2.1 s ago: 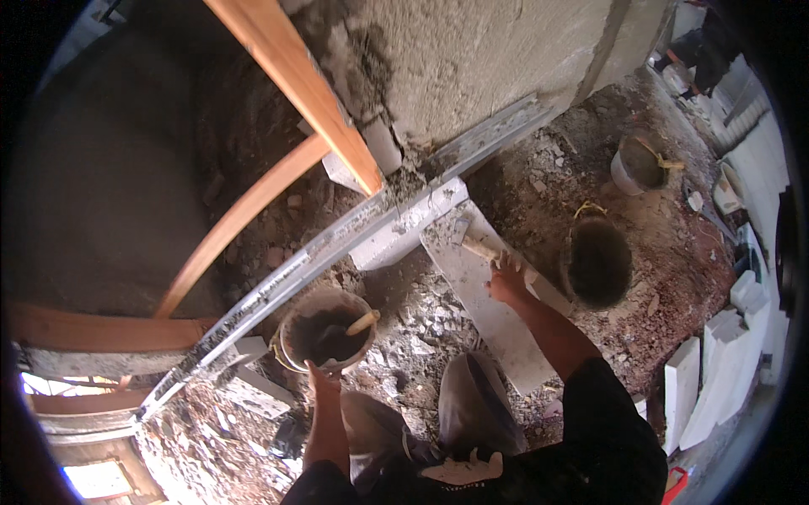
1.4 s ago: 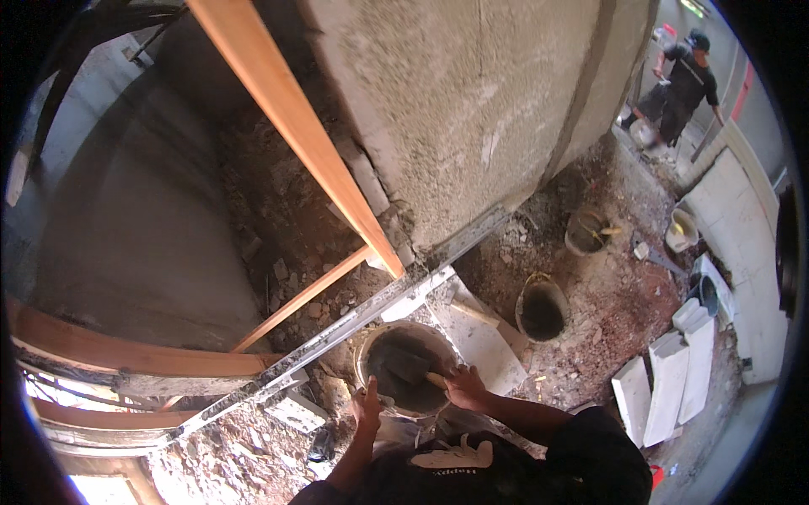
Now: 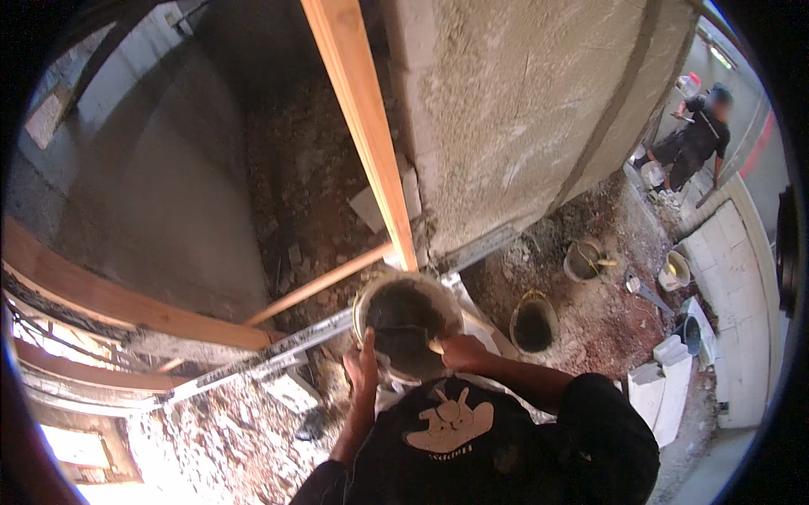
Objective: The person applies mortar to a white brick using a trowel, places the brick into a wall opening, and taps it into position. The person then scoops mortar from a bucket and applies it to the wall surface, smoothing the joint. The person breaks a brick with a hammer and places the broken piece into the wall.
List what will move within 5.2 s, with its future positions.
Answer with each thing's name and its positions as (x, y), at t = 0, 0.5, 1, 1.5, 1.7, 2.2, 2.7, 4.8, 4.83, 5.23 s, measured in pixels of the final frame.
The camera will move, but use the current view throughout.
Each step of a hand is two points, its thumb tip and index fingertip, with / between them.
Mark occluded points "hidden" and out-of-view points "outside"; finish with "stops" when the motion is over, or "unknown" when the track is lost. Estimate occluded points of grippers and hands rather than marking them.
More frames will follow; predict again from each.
light-colored mortar bucket with yellow handle: (407, 323) (402, 320) (393, 313) (360, 322) (356, 335) (350, 337) (354, 333) (387, 302) (386, 303) (364, 329)
steel trowel with wooden handle: (421, 342) (427, 317) (407, 330) (457, 232) (445, 180) (432, 186) (406, 182) (391, 328) (395, 327) (447, 210)
left hand: (368, 332)/(370, 347) (368, 333)/(370, 341) (348, 329)/(358, 337) (319, 340)/(332, 348) (315, 351)/(329, 356) (311, 356)/(322, 358) (312, 348)/(319, 349) (336, 318)/(348, 329) (332, 320)/(344, 330) (320, 344)/(332, 350)
right hand: (446, 353)/(443, 337) (444, 346)/(445, 336) (420, 343)/(415, 349) (461, 282)/(459, 263) (446, 235)/(457, 203) (436, 232)/(448, 203) (428, 230)/(442, 202) (411, 336)/(409, 345) (414, 333)/(411, 343) (453, 253)/(461, 224)

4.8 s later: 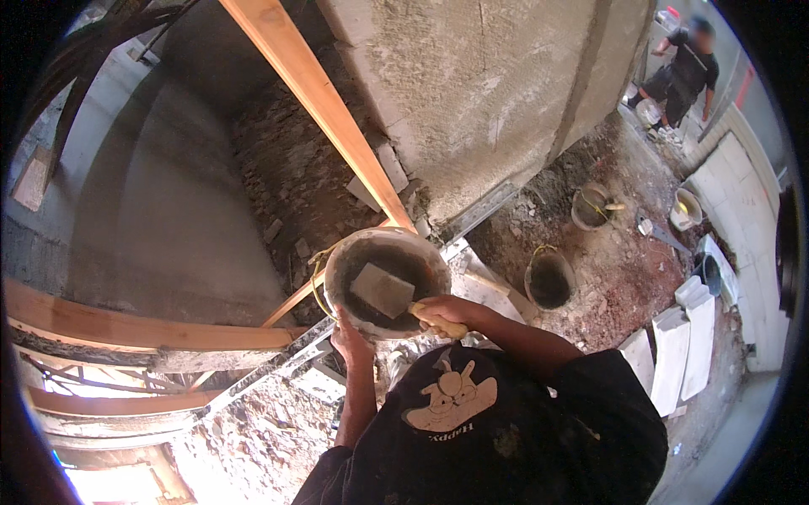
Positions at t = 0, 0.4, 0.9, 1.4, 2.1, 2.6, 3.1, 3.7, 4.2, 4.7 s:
light-colored mortar bucket with yellow handle: (387, 283) (372, 312) (359, 328) (352, 327) (341, 365) (344, 356) (339, 343) (330, 349) (325, 331) (315, 323)
steel trowel with wooden handle: (407, 304) (432, 180) (404, 157) (445, 221) (490, 281) (496, 277) (484, 290) (425, 214) (433, 228) (470, 231)
left hand: (336, 308)/(351, 317) (331, 334)/(345, 338) (320, 353)/(338, 358) (314, 349)/(327, 353) (330, 400)/(314, 399) (331, 389)/(314, 390) (318, 380)/(309, 375) (300, 377)/(310, 376) (294, 355)/(304, 356) (283, 347)/(287, 342)
right hand: (417, 308)/(417, 319) (438, 221)/(441, 190) (413, 196)/(418, 168) (435, 248)/(438, 238) (485, 295)/(485, 294) (490, 290)/(490, 289) (478, 308)/(479, 301) (415, 226)/(417, 226) (423, 238)/(425, 228) (438, 230)/(454, 231)

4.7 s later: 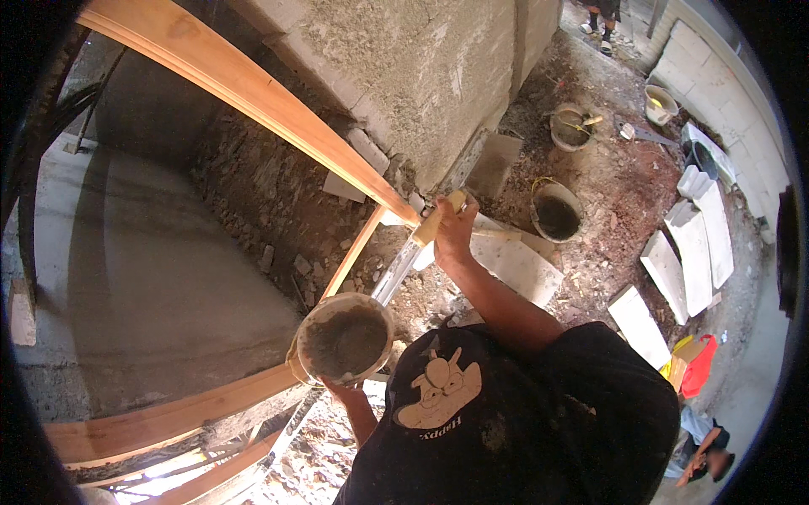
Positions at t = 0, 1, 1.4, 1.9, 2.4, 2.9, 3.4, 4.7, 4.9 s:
light-colored mortar bucket with yellow handle: (344, 338) (334, 332) (333, 330) (337, 324) (336, 322) (336, 318) (334, 333) (401, 284) (422, 278)
steel trowel with wooden handle: (470, 189) (386, 200) (372, 200) (382, 206) (381, 203) (407, 210) (401, 169) (439, 267) (436, 266)
left hand: (322, 376)/(324, 367) (305, 363)/(313, 357) (306, 359)/(310, 356) (304, 354)/(312, 353) (304, 351)/(314, 350) (304, 349)/(316, 349) (306, 364)/(318, 363) (361, 320)/(373, 321) (387, 311)/(403, 326)
right hand: (438, 200)/(453, 196) (367, 220)/(379, 209) (353, 220)/(368, 205) (366, 232)/(380, 210) (364, 231)/(380, 204) (395, 222)/(397, 214) (388, 167)/(382, 173) (465, 291)/(463, 277) (458, 290)/(451, 282)

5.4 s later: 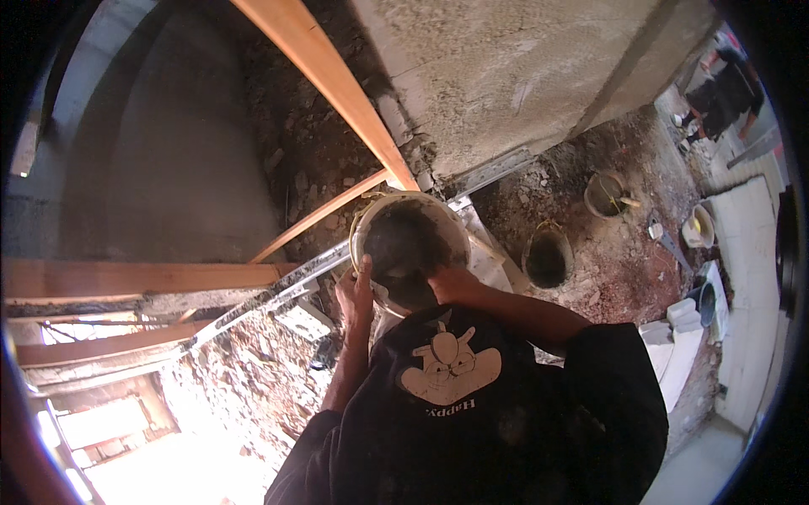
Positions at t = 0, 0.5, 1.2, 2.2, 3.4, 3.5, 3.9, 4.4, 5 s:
light-colored mortar bucket with yellow handle: (410, 250) (411, 257) (362, 264) (368, 267) (386, 248) (373, 252) (367, 276) (358, 278) (367, 279)
steel trowel with wooden handle: (423, 265) (439, 276) (440, 149) (397, 161) (433, 265) (435, 245) (414, 126) (452, 116) (498, 173)
left hand: (366, 258)/(369, 281) (374, 269)/(371, 273) (320, 288)/(330, 289) (321, 283)/(331, 282) (338, 268)/(353, 279) (331, 273)/(345, 285) (322, 291)/(337, 302) (324, 298)/(340, 310) (337, 297)/(354, 306)
right hand: (436, 293)/(433, 284) (434, 302)/(440, 297) (435, 193)/(429, 173) (406, 198)/(414, 171) (439, 273)/(423, 276) (445, 267)/(426, 261) (408, 169)/(417, 141) (410, 157)/(417, 131) (438, 189)/(452, 159)

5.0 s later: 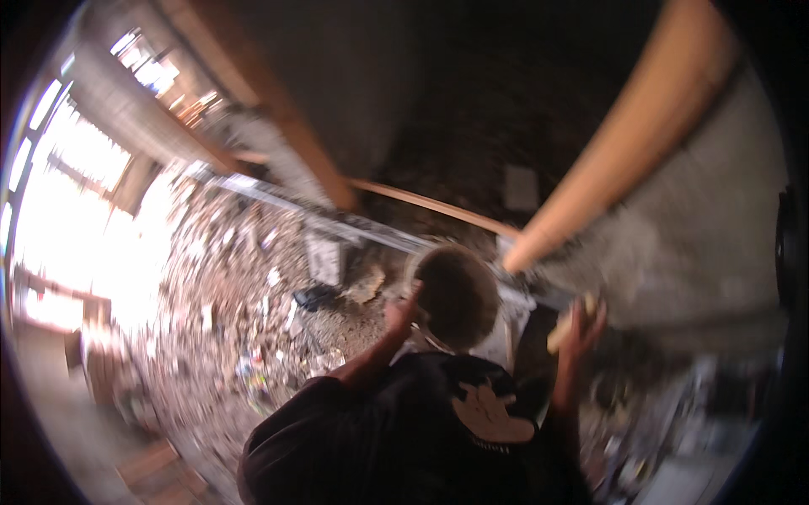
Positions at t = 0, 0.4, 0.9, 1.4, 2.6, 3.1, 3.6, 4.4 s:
light-colored mortar bucket with yellow handle: (451, 297) (435, 302) (427, 311) (456, 343) (480, 344) (483, 336) (498, 338) (501, 327)
steel trowel with wooden handle: (575, 316) (491, 297) (435, 348) stops
hammer with wooden handle: (509, 336) (509, 336) (509, 336) (509, 336) (509, 336) (506, 338) (532, 369) (508, 356)
left hand: (420, 285)/(417, 303) (405, 294)/(410, 307) (387, 304)/(392, 320) (436, 316)/(424, 322) (456, 317)/(447, 317) (452, 312)/(448, 315) (467, 321)/(466, 319) (477, 315)/(465, 312)
right hand: (576, 302)/(599, 293) (481, 335)/(481, 322) (483, 356)/(494, 345) (423, 410)/(427, 410) (467, 407)/(464, 410) (501, 361)/(510, 358) (510, 394)/(518, 397) (484, 377)/(478, 377)

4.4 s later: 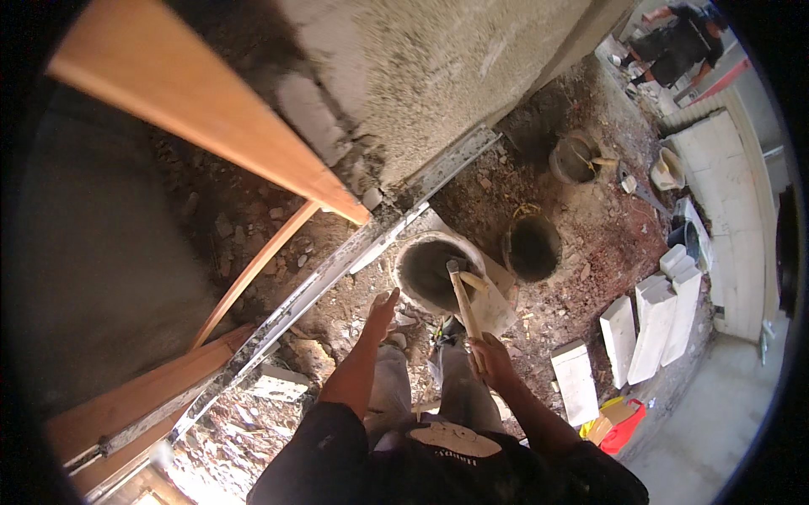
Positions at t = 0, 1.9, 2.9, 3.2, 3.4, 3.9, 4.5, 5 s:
hammer with wooden handle: (466, 312) (277, 456) (302, 379) (339, 368) (375, 351) (356, 358) (278, 464) (313, 434)
left hand: (397, 291)/(389, 294) (388, 467)/(384, 473) (473, 458)/(479, 454) (437, 465)/(443, 459) (410, 475)/(410, 472) (334, 471)/(342, 464) (279, 456)/(292, 435) (305, 449)/(320, 433)
right hand: (475, 341)/(471, 344) (310, 446)/(304, 432) (319, 374)/(321, 366) (360, 363)/(364, 354) (396, 345)/(403, 335) (379, 358)/(388, 341) (317, 459)/(312, 449) (224, 253)/(229, 256)

